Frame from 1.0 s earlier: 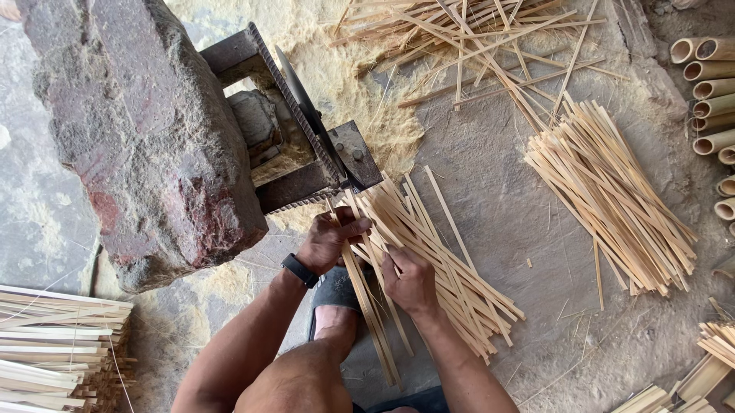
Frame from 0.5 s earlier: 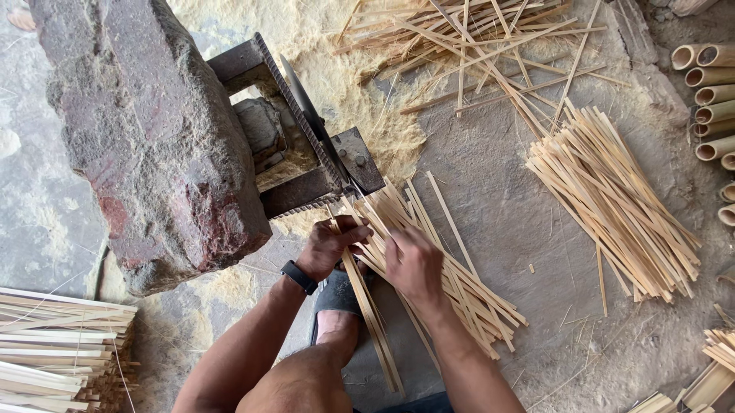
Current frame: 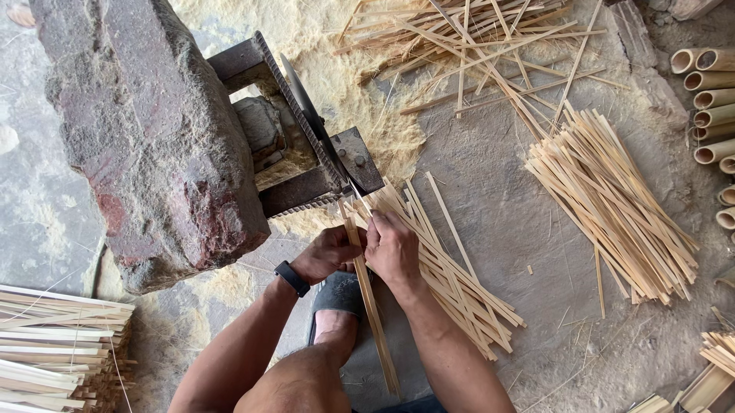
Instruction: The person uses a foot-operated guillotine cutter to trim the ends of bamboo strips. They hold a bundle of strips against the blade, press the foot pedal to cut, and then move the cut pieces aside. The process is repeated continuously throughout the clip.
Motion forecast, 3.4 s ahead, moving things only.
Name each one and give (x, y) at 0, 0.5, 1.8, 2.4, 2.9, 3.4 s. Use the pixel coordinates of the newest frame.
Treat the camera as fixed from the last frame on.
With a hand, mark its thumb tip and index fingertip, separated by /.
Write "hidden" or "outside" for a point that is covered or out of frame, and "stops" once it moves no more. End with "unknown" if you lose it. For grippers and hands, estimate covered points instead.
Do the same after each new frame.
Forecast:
bunch of thin bamboo strips: (367, 296) (366, 281) (362, 283) (365, 282) (380, 292) (385, 240)
thin bamboo strip: hidden (389, 279) (399, 262) hidden hidden hidden
thin bamboo strip: hidden hidden hidden (393, 282) (396, 260) hidden
left hand: (364, 250)/(367, 245) (366, 229)/(372, 223) (356, 229)/(365, 222) (368, 224)/(371, 220) (361, 240)/(366, 237) (363, 220)/(369, 218)
right hand: (373, 222)/(375, 215) (386, 260)/(381, 257) (376, 221)/(374, 216) (384, 256)/(383, 248) (372, 223)/(373, 213) (379, 234)/(380, 226)

